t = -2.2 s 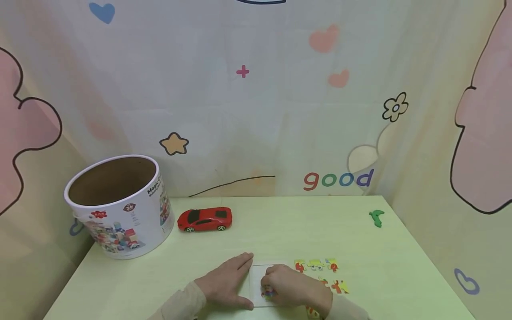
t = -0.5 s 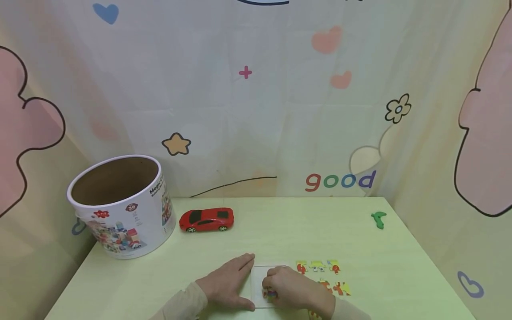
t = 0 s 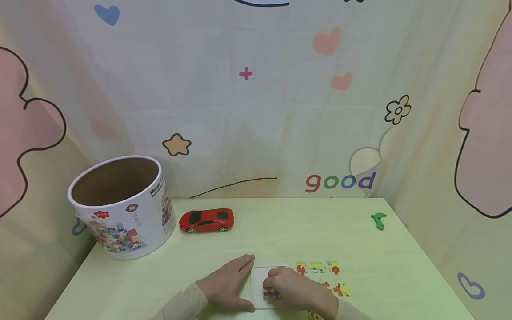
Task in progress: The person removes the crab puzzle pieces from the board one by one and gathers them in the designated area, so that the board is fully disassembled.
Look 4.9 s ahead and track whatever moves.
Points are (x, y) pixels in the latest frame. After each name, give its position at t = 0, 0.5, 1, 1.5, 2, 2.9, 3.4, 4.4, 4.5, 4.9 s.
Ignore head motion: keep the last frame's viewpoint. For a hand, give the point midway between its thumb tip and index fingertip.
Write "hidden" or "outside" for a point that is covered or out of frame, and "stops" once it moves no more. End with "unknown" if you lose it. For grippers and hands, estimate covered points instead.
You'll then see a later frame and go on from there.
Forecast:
puzzle piece with purple and multicolored stripes: (271, 294) (273, 292) (281, 290) (289, 288) (298, 289) (316, 295) (321, 299) (331, 303) (332, 304) (334, 306)
right hand: (270, 287) (271, 285) (278, 284) (283, 283) (292, 285) (306, 293) (311, 296) (320, 299) (321, 299) (323, 303)

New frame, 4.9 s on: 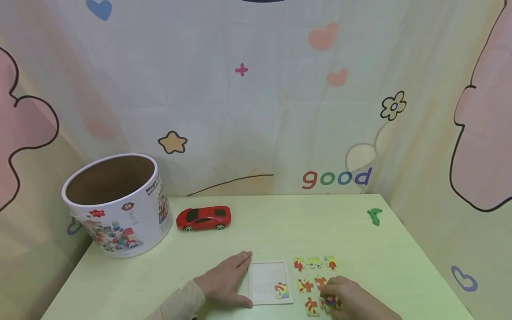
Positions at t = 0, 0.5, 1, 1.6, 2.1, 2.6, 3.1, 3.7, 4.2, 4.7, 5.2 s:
right hand: (320, 298) (322, 299) (322, 300) (321, 301) (317, 293) (304, 284) (294, 277) (284, 275) (279, 274) (276, 275) (275, 278)

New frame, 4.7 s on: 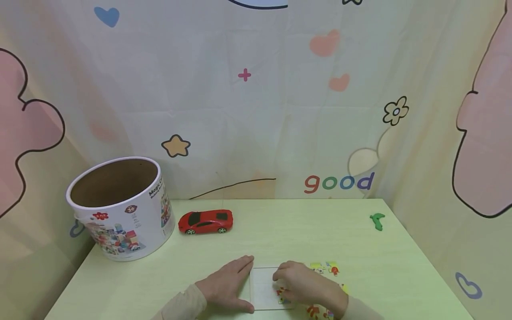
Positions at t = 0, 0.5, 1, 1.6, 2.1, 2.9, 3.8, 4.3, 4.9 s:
yellow and red corner puzzle piece: (284, 296) (283, 296) (282, 293) (283, 293) (283, 293) (285, 294) (290, 289) (299, 288) (307, 289)
right hand: (278, 280) (277, 283) (278, 288) (280, 289) (280, 289) (280, 289) (284, 285) (293, 285) (300, 286)

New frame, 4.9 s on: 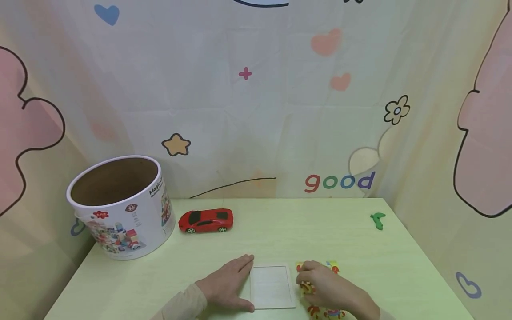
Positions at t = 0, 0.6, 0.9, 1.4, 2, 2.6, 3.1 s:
yellow and red corner puzzle piece: (307, 288) (322, 291) (328, 294) (339, 296) (349, 301) (352, 304) hidden
right hand: (300, 285) (311, 289) (317, 292) (324, 293) (335, 298) (341, 302) unknown

